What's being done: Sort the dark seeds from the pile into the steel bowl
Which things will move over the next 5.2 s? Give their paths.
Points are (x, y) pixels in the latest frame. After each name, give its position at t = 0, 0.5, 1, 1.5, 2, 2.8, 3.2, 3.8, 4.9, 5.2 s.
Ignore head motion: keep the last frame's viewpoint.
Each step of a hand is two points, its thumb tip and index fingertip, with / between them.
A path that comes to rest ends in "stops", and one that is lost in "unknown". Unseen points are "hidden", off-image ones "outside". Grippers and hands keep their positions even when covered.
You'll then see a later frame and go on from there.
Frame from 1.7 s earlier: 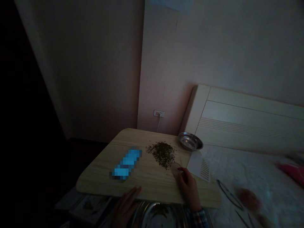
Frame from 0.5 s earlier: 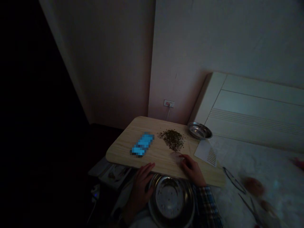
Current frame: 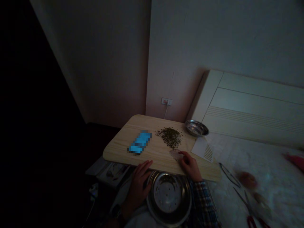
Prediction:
small translucent plastic scraper: (175, 155) (178, 154) (180, 153) (182, 152) stops
right hand: (181, 159)/(178, 154) (183, 159)/(181, 154) (185, 159)/(183, 154) (186, 158)/(185, 154) stops

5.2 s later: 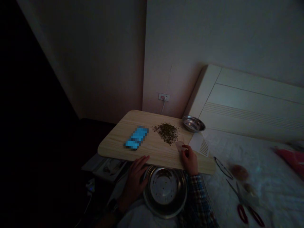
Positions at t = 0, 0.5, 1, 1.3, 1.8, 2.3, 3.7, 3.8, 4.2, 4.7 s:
steel bowl with seeds: (165, 191) (165, 191) (165, 191) (165, 191) (165, 191) (165, 191) (161, 197) (160, 197) (159, 199) (152, 193)
left hand: (147, 174)/(151, 170) (146, 174)/(151, 170) (147, 174)/(152, 169) (146, 175)/(151, 170) (147, 174)/(151, 170) (147, 174)/(151, 170) (144, 173)/(143, 178) (144, 173)/(143, 178) (143, 176)/(142, 180) (141, 168)/(139, 173)

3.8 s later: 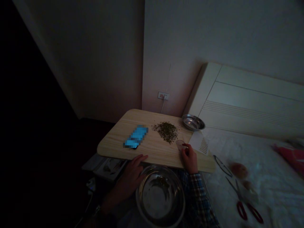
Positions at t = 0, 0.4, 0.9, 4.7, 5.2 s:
steel bowl with seeds: (160, 196) (159, 197) (152, 192) (158, 155) (156, 156)
left hand: (144, 172)/(143, 177) (143, 175)/(141, 179) (140, 167)/(139, 171) (137, 155)/(136, 145) (137, 152)/(134, 144)

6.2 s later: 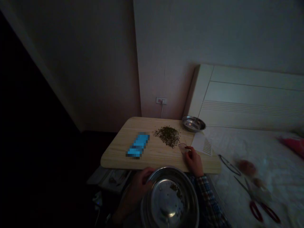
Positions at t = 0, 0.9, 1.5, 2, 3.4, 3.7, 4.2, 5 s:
steel bowl with seeds: (170, 199) (171, 199) (171, 199) (175, 202) (175, 203) (173, 202) (173, 204) (171, 205)

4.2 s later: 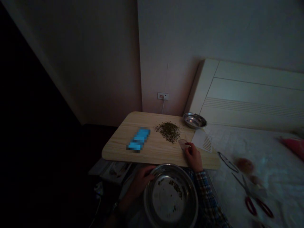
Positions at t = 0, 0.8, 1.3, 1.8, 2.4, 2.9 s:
left hand: (155, 176)/(160, 168) (157, 172)/(162, 163) (158, 171)/(161, 163) (158, 170)/(163, 163) stops

